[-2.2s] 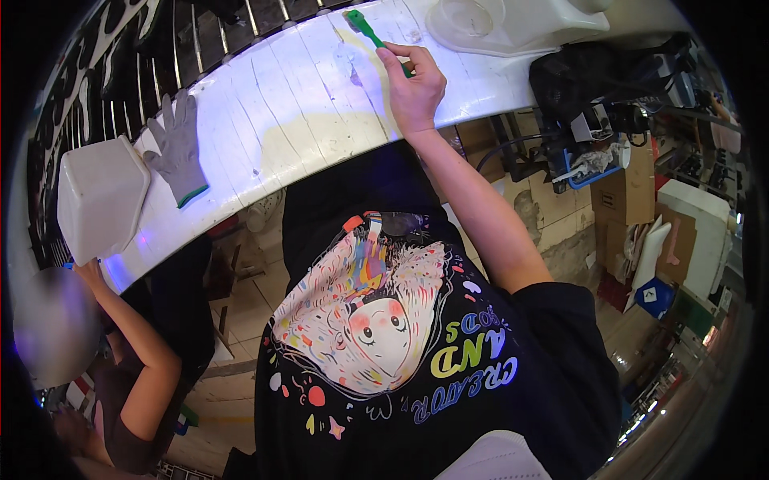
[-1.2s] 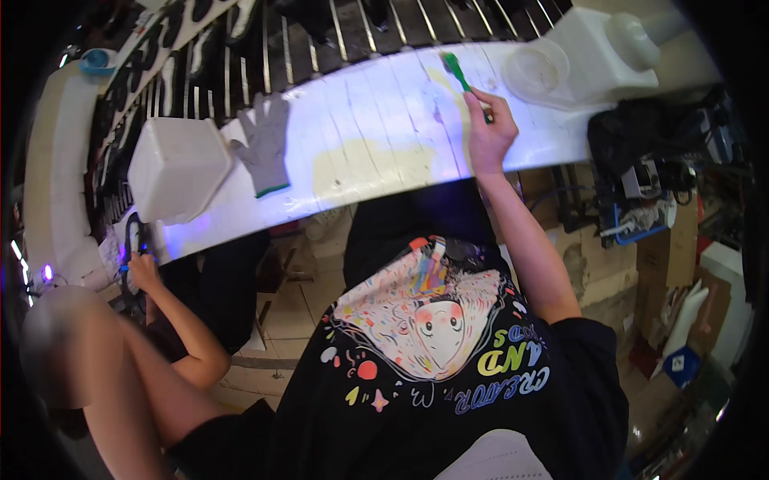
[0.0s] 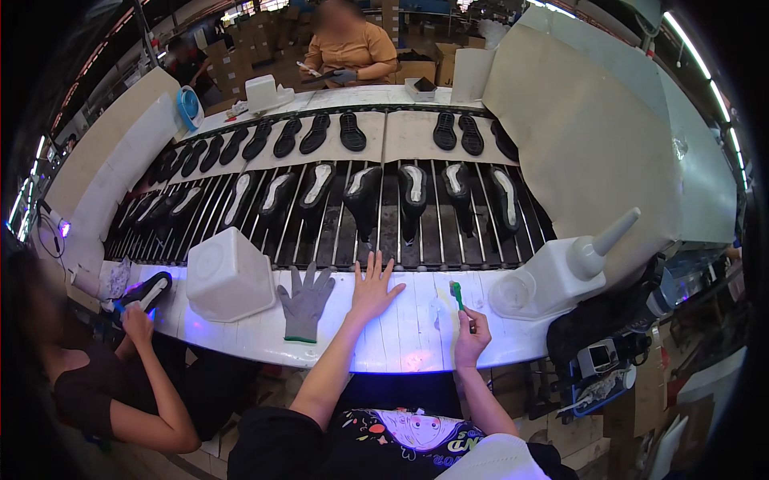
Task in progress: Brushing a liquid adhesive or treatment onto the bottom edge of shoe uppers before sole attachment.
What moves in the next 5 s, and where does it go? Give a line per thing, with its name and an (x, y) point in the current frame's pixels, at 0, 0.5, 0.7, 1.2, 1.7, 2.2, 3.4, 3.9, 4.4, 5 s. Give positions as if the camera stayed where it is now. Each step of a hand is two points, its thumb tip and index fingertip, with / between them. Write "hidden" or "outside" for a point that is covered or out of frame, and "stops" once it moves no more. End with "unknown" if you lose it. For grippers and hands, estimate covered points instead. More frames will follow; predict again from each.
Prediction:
green glue brush: (461, 302) (463, 303) (464, 303) (465, 302) (465, 301) (467, 283) (419, 188) (441, 198) (495, 260) (523, 302)
black boot upper on a last: (413, 196) (413, 196) (413, 196) (413, 196) (413, 196) (413, 196) (408, 197) (414, 207) (411, 290) (378, 343)

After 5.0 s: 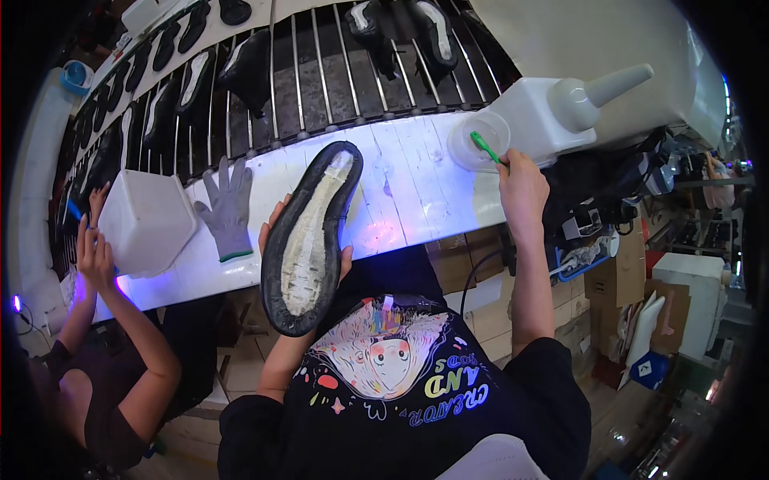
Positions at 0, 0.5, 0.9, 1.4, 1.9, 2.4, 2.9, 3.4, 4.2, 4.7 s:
green glue brush: (489, 151) (495, 155) (508, 145) (378, 284) (388, 211) (394, 151) (391, 234) (395, 288) (385, 216) (487, 146)
black boot upper on a last: (310, 238) (312, 251) (347, 251) (358, 251) (362, 250) (367, 249) (365, 250) (366, 255) (375, 206) (329, 178)
left hand: (351, 247)/(314, 200) (356, 264)/(314, 213) (386, 269)/(330, 223) (392, 257)/(321, 244) (400, 261)/(337, 253) (401, 259)/(343, 246) (389, 254)/(340, 233) (389, 266)/(342, 215) (360, 260)/(389, 208) (315, 197)/(323, 176)
right hand: (502, 167)/(507, 164) (501, 167)/(498, 164) (509, 153)/(505, 146) (396, 289)/(391, 271) (406, 223)/(410, 220) (408, 160)/(420, 161) (410, 245)/(412, 239) (411, 294)/(407, 279) (416, 217)/(418, 202) (500, 160)/(507, 162)

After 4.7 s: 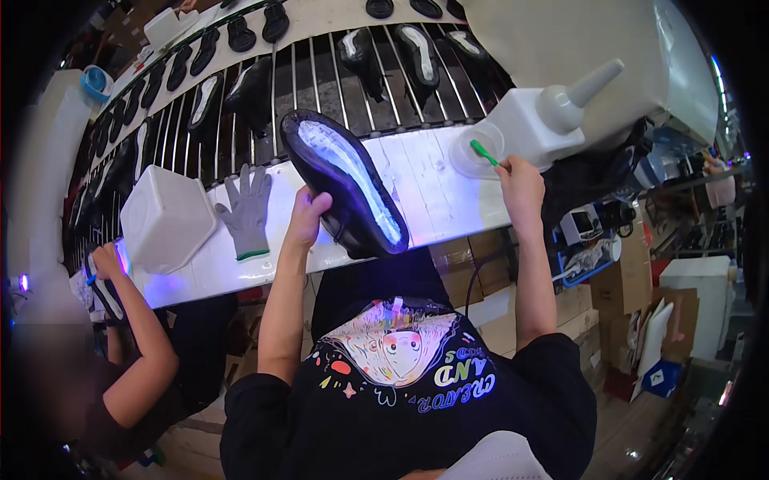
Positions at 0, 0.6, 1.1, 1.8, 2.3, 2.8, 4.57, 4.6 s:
green glue brush: (488, 156) (496, 154) (435, 242) (406, 132) (412, 163) (440, 269) (429, 238) (423, 234)
black boot upper on a last: (345, 186) (351, 228) (376, 219) (392, 226) (386, 231) (374, 227) (394, 277) (392, 274)
left hand: (332, 199)/(339, 183) (314, 193)/(355, 192) (344, 182)/(373, 181) (390, 217)/(371, 182) (374, 202)/(379, 184) (353, 189)/(368, 178) (417, 253)/(438, 243) (416, 249)/(437, 239)
right hand: (500, 168)/(506, 170) (500, 153)/(487, 149) (454, 242)/(447, 227) (429, 144)/(426, 134) (436, 171)/(431, 159) (458, 258)/(448, 246) (444, 242)/(431, 226) (438, 237)/(427, 222)

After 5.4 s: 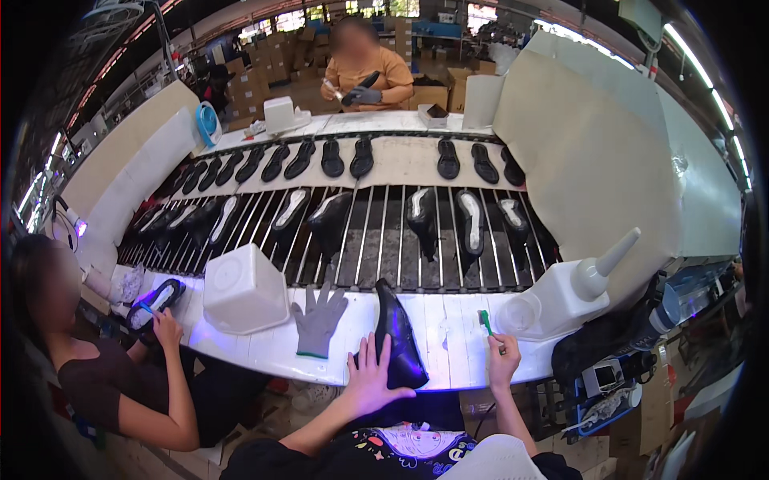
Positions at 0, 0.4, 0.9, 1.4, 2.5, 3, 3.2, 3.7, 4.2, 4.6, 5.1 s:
green glue brush: (489, 329) (489, 327) (490, 327) (492, 267) (530, 227) (553, 288) (535, 324) (524, 319) (535, 314) (441, 385) (458, 344)
black boot upper on a last: (399, 340) (384, 318) (362, 220) stops
black boot upper on a last: (471, 226) (471, 226) (471, 226) (471, 226) (473, 246) (411, 321) (376, 333) (392, 359) (417, 369) (425, 371) (430, 373)
left hand: (409, 389)/(385, 337) (388, 360)/(364, 310) (368, 243)/(355, 223) (397, 285)/(364, 260) (405, 279)/(377, 257) (403, 318)/(398, 304) (409, 341)/(381, 312) (425, 379)/(403, 335) (444, 383)/(404, 343) (447, 385)/(411, 348) (452, 387)/(421, 363)
right hand: (489, 340)/(492, 338) (493, 338)/(495, 336) (493, 338)/(496, 336) (474, 275)/(482, 272) (500, 237)/(500, 239) (554, 304)/(547, 302) (544, 334)/(547, 329) (535, 329)/(538, 332) (536, 314)/(530, 312) (453, 388)/(455, 381) (469, 354)/(473, 355)

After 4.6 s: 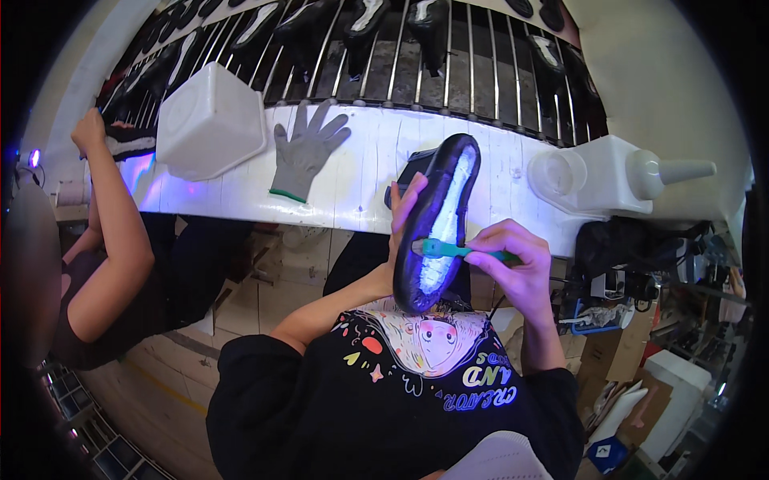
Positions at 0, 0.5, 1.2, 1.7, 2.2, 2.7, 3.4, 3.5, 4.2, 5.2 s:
green glue brush: (457, 250) (481, 193) (487, 188) (477, 243) (486, 256) (510, 158) (496, 202) (526, 187) (557, 196) (530, 212)
black boot upper on a last: (435, 223) (443, 229) (445, 227) (449, 224) (459, 235) (473, 183) (445, 152) (443, 143) (416, 186) (468, 214)
left hand: (459, 245)/(418, 188) (465, 249)/(433, 213) (469, 247)/(438, 206) (464, 237)/(451, 185) (460, 272)/(482, 183) (442, 222)/(484, 189) (417, 179)/(451, 142) (426, 173)/(442, 133) (398, 143)/(443, 159) (468, 179)/(476, 169)
right hand: (472, 257)/(475, 248) (493, 210)/(497, 212) (500, 199)/(505, 206) (491, 251)/(494, 245) (501, 260)/(511, 245) (532, 167)/(545, 161) (513, 202)/(517, 192) (535, 202)/(538, 193) (560, 203)/(556, 202) (542, 230)/(547, 219)

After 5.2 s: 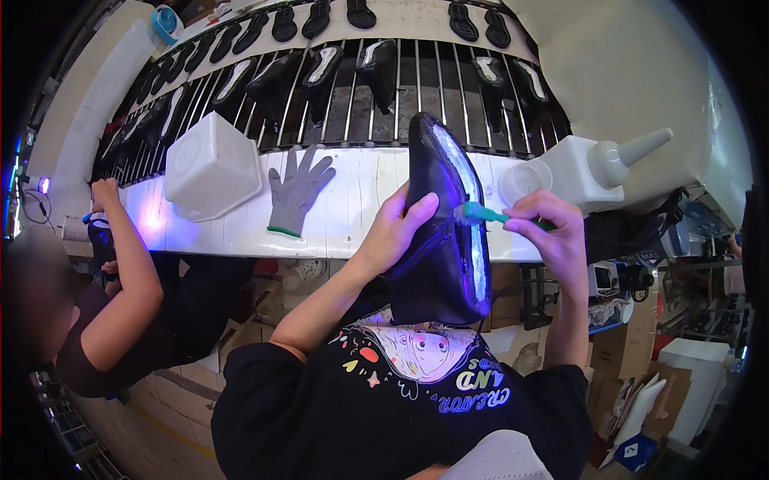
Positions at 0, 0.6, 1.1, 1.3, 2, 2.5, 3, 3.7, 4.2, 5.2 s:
green glue brush: (493, 215) (479, 124) (484, 180) (474, 141) (485, 227) (479, 230) (481, 258) (468, 241) (523, 188) (487, 217)
black boot upper on a last: (441, 228) (450, 236) (440, 238) (442, 238) (431, 230) (426, 222) (428, 250) (423, 280) (405, 218) (368, 158)
left hand: (433, 195)/(442, 188) (456, 229)/(442, 193) (442, 213)/(446, 196) (446, 218)/(444, 195) (427, 202)/(431, 187) (417, 186)/(425, 178) (424, 192)/(445, 211) (456, 277)/(471, 292) (399, 173)/(422, 190) (366, 171)/(367, 148)
right hand: (506, 229)/(509, 219) (498, 142)/(502, 139) (502, 182)/(504, 176) (494, 156)/(497, 153) (499, 232)/(503, 223) (496, 233)/(499, 226) (495, 260)/(493, 249) (479, 246)/(474, 230) (522, 196)/(510, 200) (499, 214)/(482, 218)

